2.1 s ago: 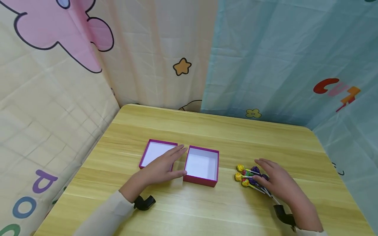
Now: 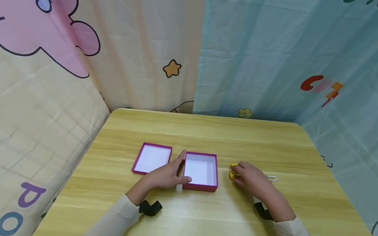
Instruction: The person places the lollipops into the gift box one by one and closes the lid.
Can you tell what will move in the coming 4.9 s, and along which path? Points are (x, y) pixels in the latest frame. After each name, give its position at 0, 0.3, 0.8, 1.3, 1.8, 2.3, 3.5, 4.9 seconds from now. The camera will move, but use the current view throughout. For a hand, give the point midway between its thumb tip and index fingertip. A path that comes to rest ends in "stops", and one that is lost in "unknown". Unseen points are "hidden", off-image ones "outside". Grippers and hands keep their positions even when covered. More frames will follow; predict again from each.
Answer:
yellow lollipop: (233, 175) (232, 176) (232, 176) (231, 176) (232, 175) (230, 171) (219, 163) (195, 174)
right hand: (232, 177) (232, 178) (231, 178) (230, 179) (230, 178) (228, 175) (216, 168) (194, 177)

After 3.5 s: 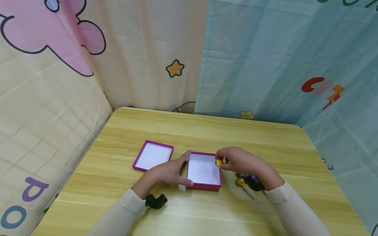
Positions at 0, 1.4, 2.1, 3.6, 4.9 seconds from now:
yellow lollipop: (219, 163) (196, 173) (192, 177) (192, 181) (192, 181)
right hand: (217, 167) (194, 176) (191, 180) (200, 168) (232, 165)

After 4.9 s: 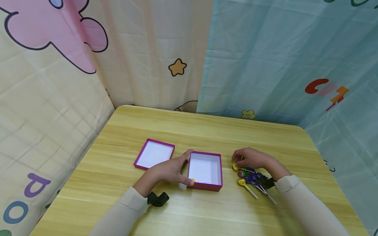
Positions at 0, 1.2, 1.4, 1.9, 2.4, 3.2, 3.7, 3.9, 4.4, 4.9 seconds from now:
yellow lollipop: (236, 167) (233, 160) (230, 159) (218, 160) (207, 160) (197, 171) (198, 176) stops
right hand: (233, 165) (232, 162) (229, 161) (217, 162) (206, 163) (197, 174) (196, 178) (196, 178) (196, 179) (201, 168)

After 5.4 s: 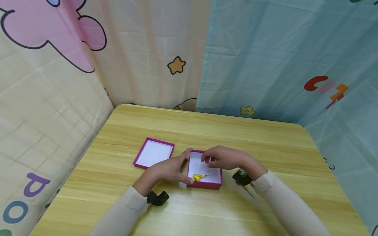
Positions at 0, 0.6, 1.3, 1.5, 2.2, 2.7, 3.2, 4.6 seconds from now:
right hand: (204, 166) (197, 176) (196, 176) (197, 178) (197, 177) (199, 176) (198, 176) (227, 154)

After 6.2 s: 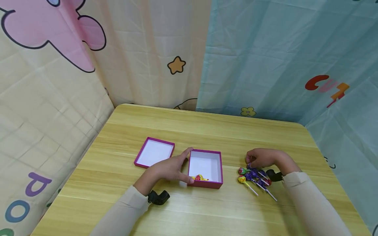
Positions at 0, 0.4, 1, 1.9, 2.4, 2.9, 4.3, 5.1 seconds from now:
purple lollipop: (250, 166) (249, 162) (242, 159) (226, 157) (214, 156) (204, 159) (194, 169) (193, 171)
right hand: (250, 167) (248, 165) (241, 161) (224, 158) (212, 157) (202, 161) (192, 172) (192, 172)

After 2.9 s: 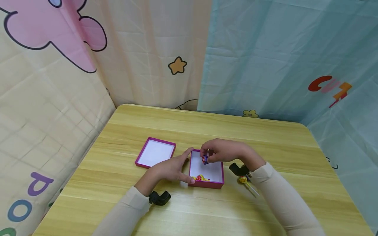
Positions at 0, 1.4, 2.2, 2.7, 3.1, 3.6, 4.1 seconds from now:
purple lollipop: (206, 159) (195, 169) stops
right hand: (203, 161) (193, 172) (193, 173) (199, 163) (217, 156) (233, 160) (240, 170)

